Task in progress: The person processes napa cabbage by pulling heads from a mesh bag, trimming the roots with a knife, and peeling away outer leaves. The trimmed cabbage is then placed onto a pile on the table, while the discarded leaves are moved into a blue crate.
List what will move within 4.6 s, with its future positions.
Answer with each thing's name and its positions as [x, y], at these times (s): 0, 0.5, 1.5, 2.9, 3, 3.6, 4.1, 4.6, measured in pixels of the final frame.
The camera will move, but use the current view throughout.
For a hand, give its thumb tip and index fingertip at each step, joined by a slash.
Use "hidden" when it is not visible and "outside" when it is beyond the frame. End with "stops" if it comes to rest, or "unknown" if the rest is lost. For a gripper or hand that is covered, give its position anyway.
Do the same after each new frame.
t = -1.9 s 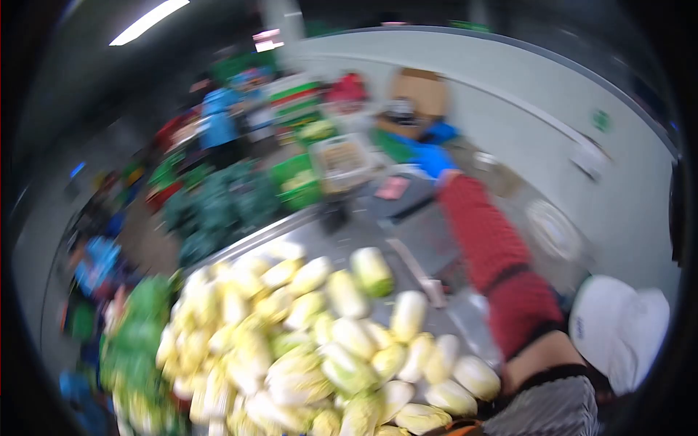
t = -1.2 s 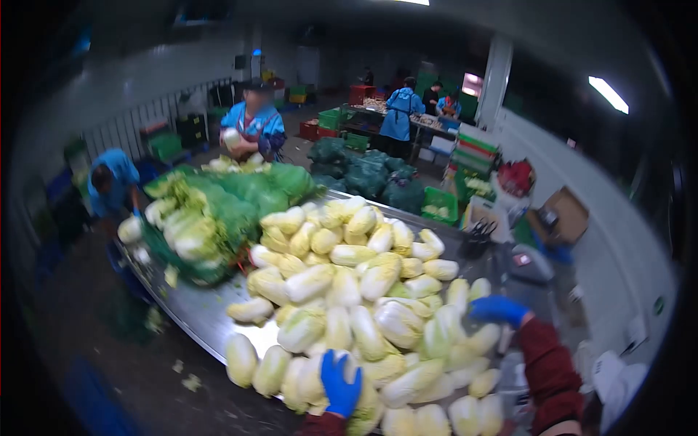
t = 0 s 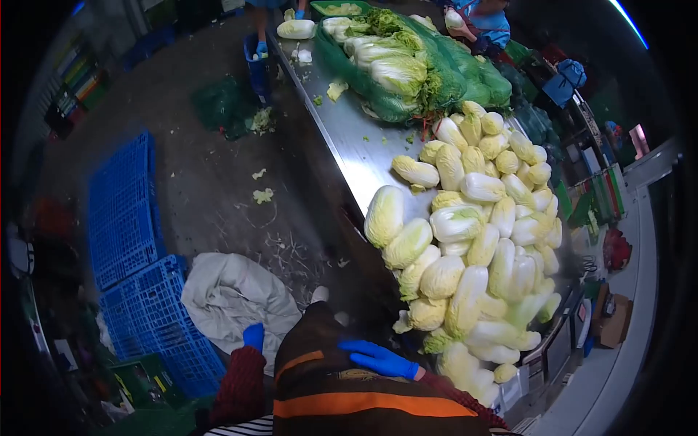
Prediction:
small knife: hidden hidden [293, 46] [299, 53] [299, 51] [309, 24] [304, 38] [296, 35]
pale napa cabbage: [297, 29] [297, 29] [297, 29] [288, 30] [281, 38] [280, 19] [295, 31] [297, 32]
left hand: [262, 327]/[260, 329] [244, 228]/[247, 230] [211, 205]/[206, 198] [288, 17]/[292, 25] [278, 21]/[283, 32] [274, 6]/[289, 14] [289, 29]/[307, 18] [293, 31]/[308, 22]
right hand: [354, 357]/[344, 343] [284, 229]/[286, 235] [284, 103]/[288, 111] [291, 49]/[296, 54] [292, 47]/[298, 52] [302, 20]/[306, 26] [297, 33]/[298, 38] [295, 31]/[296, 33]

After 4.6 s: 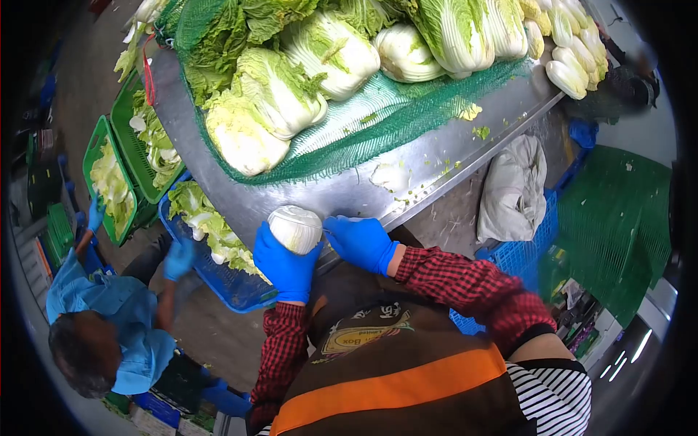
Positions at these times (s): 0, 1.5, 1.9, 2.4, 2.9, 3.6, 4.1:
small knife: [321, 227] [299, 195] [297, 217] [300, 221] [307, 210] [316, 194] [397, 176]
pale napa cabbage: [294, 232] [268, 244] [293, 268] [303, 270] [288, 260] [305, 233] [345, 211]
bunch of pale cabbage leaves: hidden hidden hidden hidden hidden [251, 221] [264, 238]
left hand: [317, 241]/[268, 221] [279, 250]/[245, 226] [269, 276]/[261, 255] [280, 278]/[273, 253] [246, 257]/[254, 242] [251, 249]/[231, 235] [242, 223]/[242, 189]
right hand: [329, 234]/[332, 229] [296, 219]/[303, 222] [300, 262]/[306, 234] [307, 250]/[313, 232] [295, 258]/[297, 228] [317, 217]/[314, 188] [383, 194]/[388, 178]

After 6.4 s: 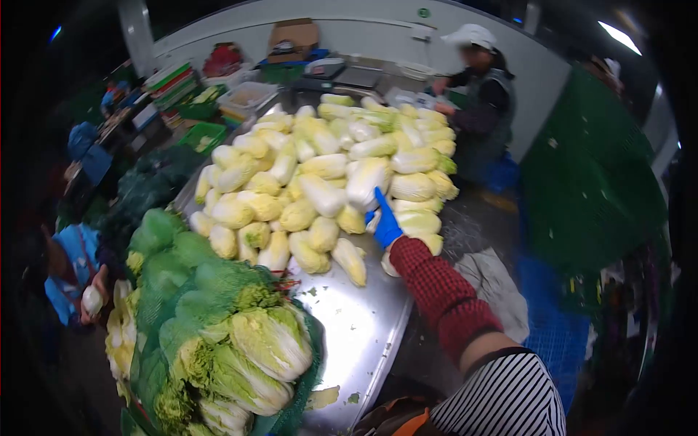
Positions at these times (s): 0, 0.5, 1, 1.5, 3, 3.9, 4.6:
small knife: hidden hidden [319, 253] [303, 404] outside outside outside
green leafy napa cabbage: [249, 379] [249, 379] [246, 379] outside outside stops
left hand: outside/[266, 434] [287, 422]/[283, 419] [260, 378]/[225, 394] outside outside outside outside
right hand: [378, 189]/[375, 198] [355, 130]/[349, 131] [309, 259]/[303, 256] [312, 420]/[308, 419] outside outside outside

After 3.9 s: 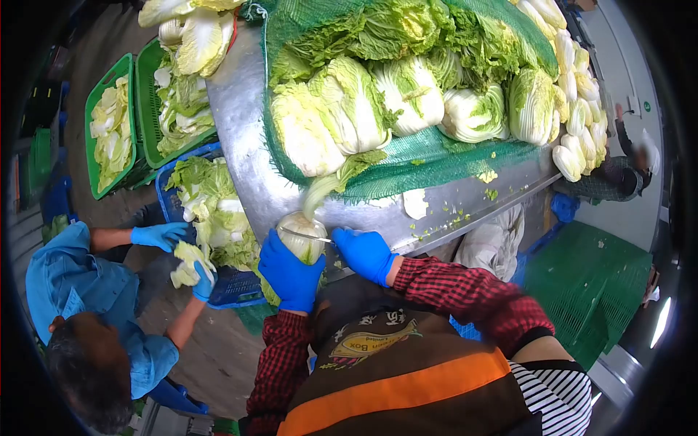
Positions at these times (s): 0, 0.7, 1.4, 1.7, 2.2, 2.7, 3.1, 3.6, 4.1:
small knife: [311, 237] [318, 219] [386, 216] [366, 226] [369, 215] [371, 202] [373, 191] [438, 203] [420, 235]
green leafy napa cabbage: [298, 249] [297, 251] [251, 297] [258, 328] [271, 254] [334, 265] [381, 241] [393, 228] [385, 259]
cabbage root stub with a leaf: [329, 185] [328, 185] [329, 213] [329, 213] [303, 204] [274, 194] stops
bunch of green and white cabbage leaves: hidden hidden hidden hidden hidden [282, 230] [304, 217] [310, 218] [310, 218]
left hand: [318, 257]/[274, 230] [315, 261]/[271, 232] [227, 294]/[234, 275] [240, 321]/[246, 299] [265, 293]/[249, 267] [288, 253]/[276, 235] [264, 214]/[254, 200] [386, 238]/[365, 211] [364, 244]/[360, 227]
right hand: [343, 248]/[342, 241] [329, 230]/[327, 224] [374, 239]/[390, 202] [382, 255]/[378, 223] [307, 226]/[307, 223] [303, 213]/[298, 202] [387, 209]/[383, 196] [432, 204]/[420, 219] [404, 257]/[403, 237]

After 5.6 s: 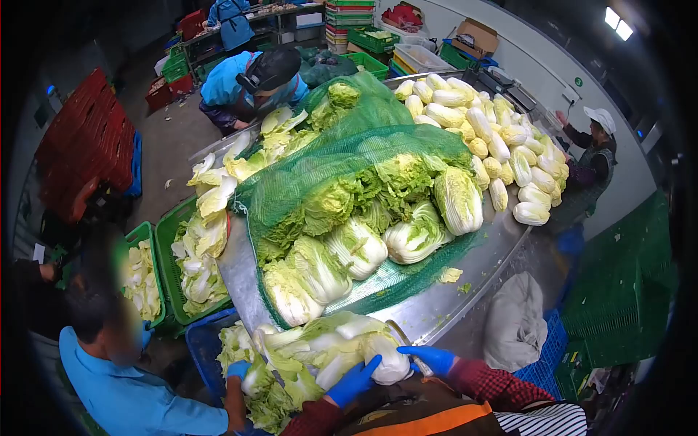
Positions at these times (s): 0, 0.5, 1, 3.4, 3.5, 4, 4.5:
small knife: [405, 342] [400, 318] [404, 317] hidden hidden [533, 136] [480, 243]
green leafy napa cabbage: [386, 358] [352, 325] [383, 332] hidden hidden hidden hidden
left hand: [381, 361]/[380, 367] [357, 357]/[360, 352] [378, 357]/[359, 346] unknown
right hand: [401, 349]/[402, 359] [393, 337]/[393, 335] [395, 337]/[404, 322] unknown

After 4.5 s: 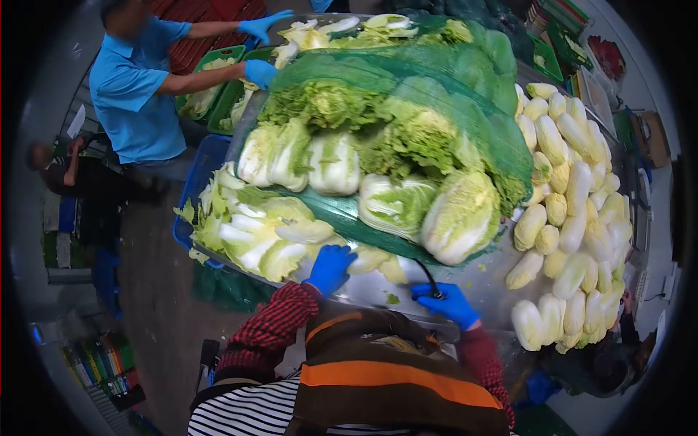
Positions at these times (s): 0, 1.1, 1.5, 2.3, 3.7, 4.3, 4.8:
small knife: [429, 279] [290, 240] [287, 241] hidden [379, 265] [299, 241] [244, 222]
yellow-green napa cabbage: [461, 217] [461, 217] [461, 217] [461, 217] [331, 245] [322, 247] [219, 216]
cabbage root stub with a leaf: hidden [203, 154] [155, 171] hidden hidden hidden hidden
bunch of green and white cabbage leaves: [262, 233] [273, 234] [273, 236] [259, 227] hidden [206, 199] [206, 199]
left hand: [349, 274]/[354, 258] [196, 170]/[200, 167] [180, 175]/[172, 173] [225, 176]/[224, 168] [322, 262]/[307, 238] [327, 244]/[331, 220] [224, 226]/[220, 191]
right hand: [420, 299]/[415, 290] [282, 254]/[300, 249] [274, 259]/[298, 240] [326, 272]/[329, 272] [367, 283]/[375, 275] [359, 287]/[364, 279] [246, 237]/[251, 233]

